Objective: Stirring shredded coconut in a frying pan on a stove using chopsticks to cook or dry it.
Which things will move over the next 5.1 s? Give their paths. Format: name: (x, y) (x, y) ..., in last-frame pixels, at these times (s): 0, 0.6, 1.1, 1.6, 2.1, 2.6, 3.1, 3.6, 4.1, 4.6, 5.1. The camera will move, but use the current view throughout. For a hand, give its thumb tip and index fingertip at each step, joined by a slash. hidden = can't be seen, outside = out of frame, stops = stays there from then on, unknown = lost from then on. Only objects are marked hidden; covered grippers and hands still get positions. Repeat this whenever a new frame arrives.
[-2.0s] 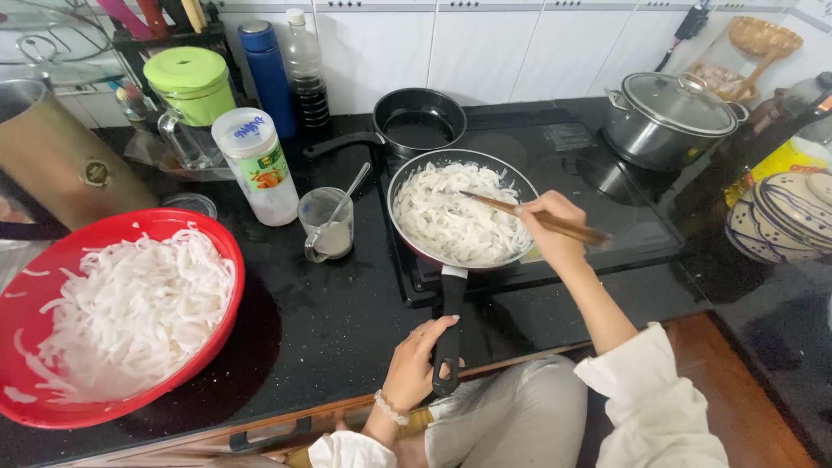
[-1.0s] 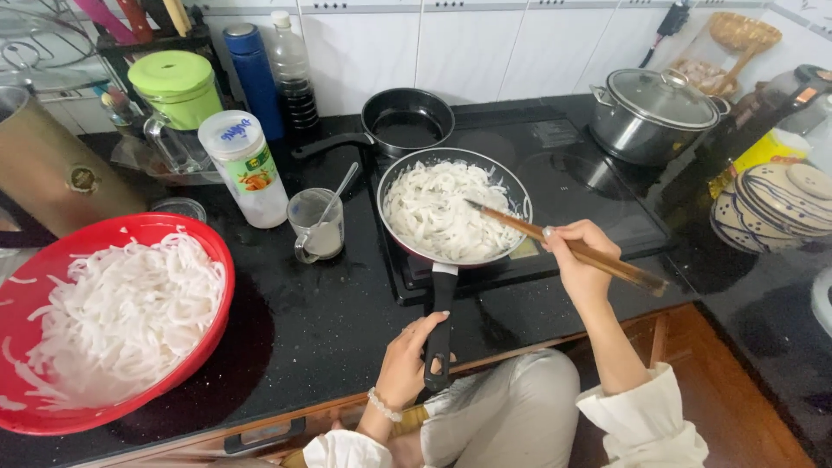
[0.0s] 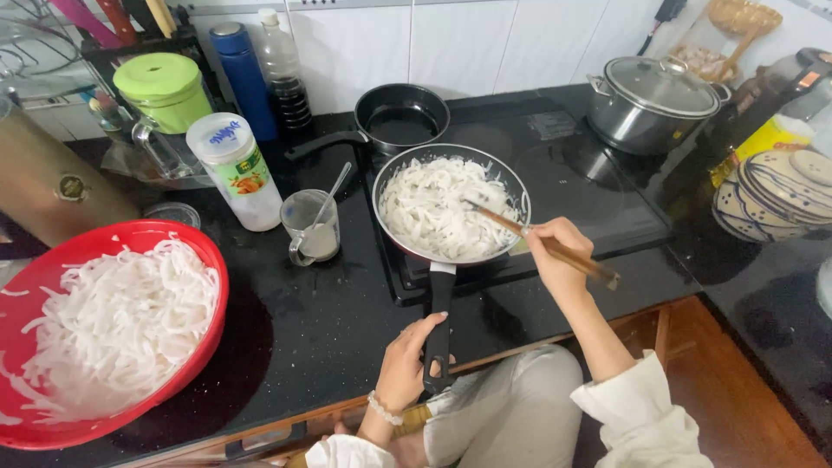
pair of long wooden chopsticks: (542, 242) (513, 275) (529, 290) (503, 222) (504, 220) (562, 241) (585, 280) (573, 282) stops
right hand: (531, 233)/(535, 238) (500, 266)/(504, 269) (512, 281)/(520, 291) (491, 218)/(496, 219) (492, 216)/(497, 220) (544, 233)/(549, 234) (574, 274)/(585, 277) (568, 286)/(582, 285) (575, 293)/(584, 292) stops

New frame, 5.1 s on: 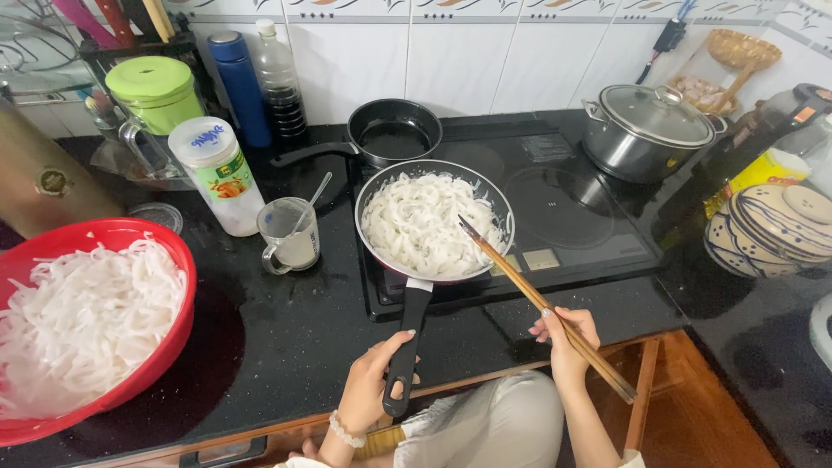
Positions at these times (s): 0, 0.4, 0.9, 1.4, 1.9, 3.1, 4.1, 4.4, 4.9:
pair of long wooden chopsticks: (547, 309) (547, 309) (547, 309) (547, 308) (546, 308) (460, 280) (460, 299) (461, 307) (435, 297)
batch of cooking shredded coconut: (430, 225) (430, 225) (430, 225) (430, 225) (430, 225) (417, 235) (420, 232) (414, 222) (414, 222)
left hand: (398, 383)/(411, 336) (399, 383)/(411, 334) (403, 382)/(411, 334) (412, 374)/(411, 334) (403, 381)/(411, 333) (398, 389)/(403, 340) (397, 388)/(404, 340) (395, 380)/(402, 330) (396, 376)/(400, 333)
right hand: (549, 316)/(556, 314) (549, 316)/(557, 314) (548, 317)/(556, 314) (548, 316)/(556, 313) (548, 316)/(555, 314) (452, 277)/(452, 278) (454, 295)/(459, 296) (461, 307)/(463, 312) (452, 322)/(456, 328)

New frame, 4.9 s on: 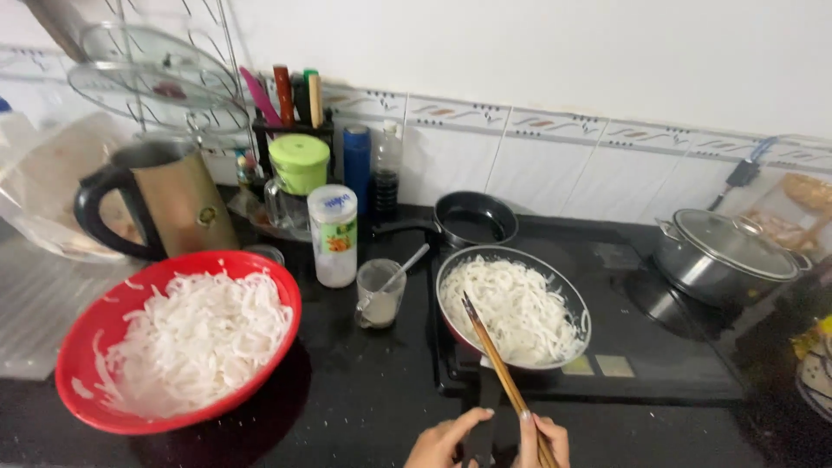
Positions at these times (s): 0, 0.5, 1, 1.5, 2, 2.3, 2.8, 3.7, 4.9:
pair of long wooden chopsticks: (511, 389) (508, 393) (511, 395) (554, 416) (617, 382) (597, 378) (555, 340) (576, 326) (591, 366)
left hand: (479, 459)/(484, 415) (465, 460)/(479, 410) (465, 461)/(481, 411) outside/(484, 417) outside/(490, 426) outside/(489, 428) outside/(489, 426) outside/(493, 432) outside/(494, 432)
right hand: (526, 419)/(530, 427) (527, 418)/(529, 426) (529, 419)/(530, 426) (554, 421)/(562, 423) (583, 376)/(582, 364) (571, 374)/(569, 370) (533, 336)/(529, 335) (557, 319)/(559, 324) (559, 360)/(556, 357)

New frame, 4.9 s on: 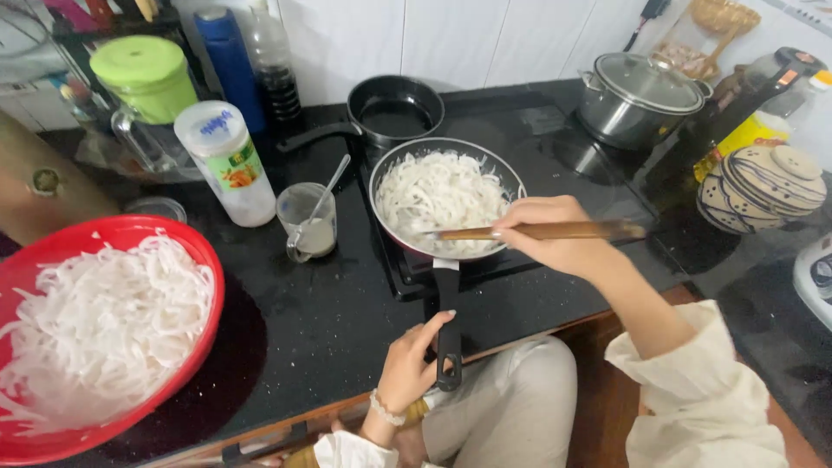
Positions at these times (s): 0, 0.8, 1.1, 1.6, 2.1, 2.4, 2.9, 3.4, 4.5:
pair of long wooden chopsticks: (536, 231) (546, 226) (535, 241) (533, 247) (532, 249) stops
right hand: (504, 234)/(501, 231) (515, 226)/(513, 224) (509, 240)/(508, 240) (506, 246)/(504, 242) (504, 250)/(504, 246) (503, 252)/(501, 248) stops

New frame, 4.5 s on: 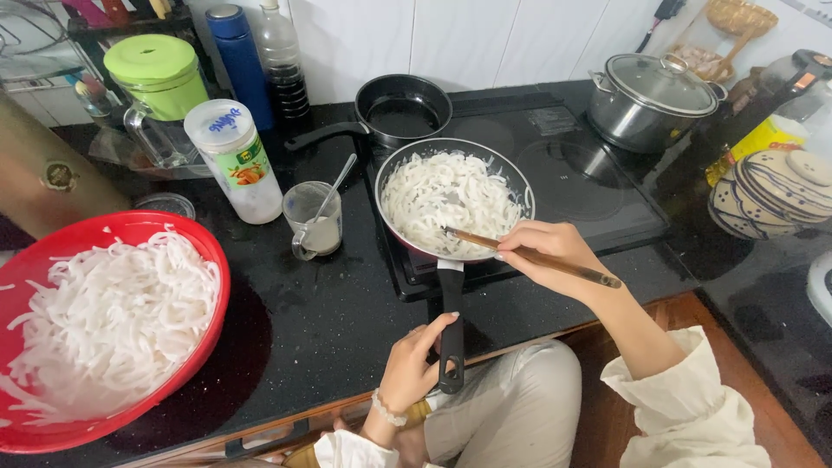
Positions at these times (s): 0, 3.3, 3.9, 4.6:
pair of long wooden chopsticks: (533, 255) (474, 283) (480, 270) (594, 241)

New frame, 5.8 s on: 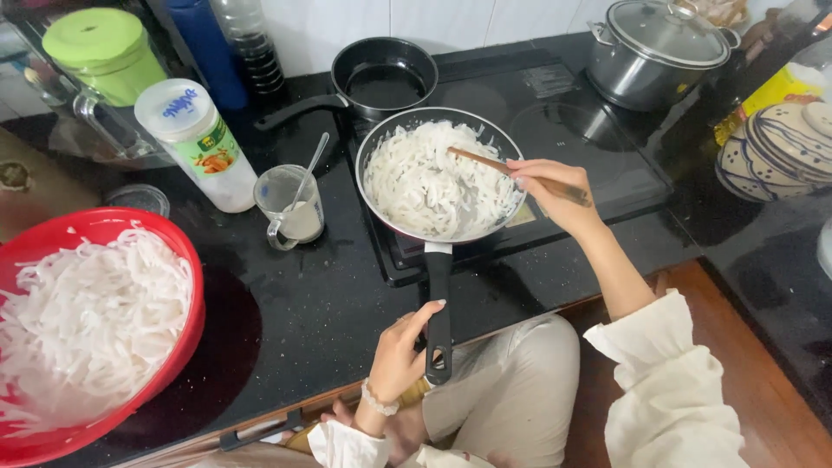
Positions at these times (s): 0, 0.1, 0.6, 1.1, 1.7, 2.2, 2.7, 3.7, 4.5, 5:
pair of long wooden chopsticks: (521, 174) (522, 171) (598, 221) (514, 215) (592, 213) (523, 165) (506, 107) (517, 132) (466, 107) (536, 153)
right hand: (520, 181)/(513, 173) (524, 176)/(517, 168) (596, 228)/(583, 217) (514, 226)/(499, 211) (585, 209)/(572, 192) (511, 168)/(510, 155) (495, 97)/(496, 101) (502, 120)/(512, 136) (456, 97)/(468, 110) (521, 148)/(529, 159)

